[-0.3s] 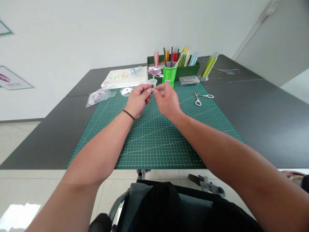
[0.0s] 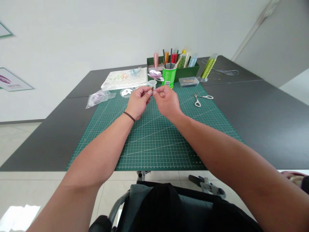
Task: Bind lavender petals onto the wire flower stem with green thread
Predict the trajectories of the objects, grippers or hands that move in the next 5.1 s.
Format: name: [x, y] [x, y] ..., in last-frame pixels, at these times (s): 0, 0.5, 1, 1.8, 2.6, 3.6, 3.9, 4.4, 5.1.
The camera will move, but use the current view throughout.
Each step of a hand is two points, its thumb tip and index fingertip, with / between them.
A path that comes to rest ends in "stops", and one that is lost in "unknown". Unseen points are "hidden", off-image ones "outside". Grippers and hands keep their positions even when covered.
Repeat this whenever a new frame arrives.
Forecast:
lavender flower on a wire stem: [155, 76] [162, 81] [164, 89] [169, 108] [154, 78] [162, 90] [165, 98] [169, 110] [163, 87]
left hand: [153, 92]/[153, 92] [151, 93]/[152, 95] [150, 98]/[152, 100] [155, 105]/[154, 107] [146, 90]/[146, 91] [150, 98]/[151, 101] [153, 104]/[153, 105] [155, 108]/[155, 110] [150, 95]/[151, 95]
right hand: [152, 92]/[154, 94] [151, 96]/[155, 98] [153, 98]/[152, 97] [160, 94]/[161, 94] [156, 95]/[156, 97] [153, 99]/[151, 101] [157, 96]/[154, 99] [159, 96]/[160, 97] [157, 99]/[160, 100]

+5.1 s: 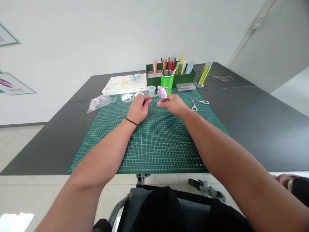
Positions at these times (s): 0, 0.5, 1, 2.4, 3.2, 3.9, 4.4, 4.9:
lavender flower on a wire stem: [162, 93] [154, 90] [163, 109] [148, 84] [154, 91] [158, 90] [158, 89] [156, 87]
left hand: [149, 100]/[150, 101] [145, 100]/[147, 101] [151, 108]/[152, 109] [141, 96]/[142, 94] [143, 99]/[145, 100] [146, 98]/[147, 98] [151, 99]/[150, 98] [152, 99]/[150, 98]
right hand: [156, 104]/[159, 105] [152, 107]/[151, 110] [156, 101]/[155, 102] [158, 104]/[159, 106] [150, 110]/[149, 113] [163, 103]/[160, 96] [153, 100]/[153, 101] [153, 99]/[155, 102]

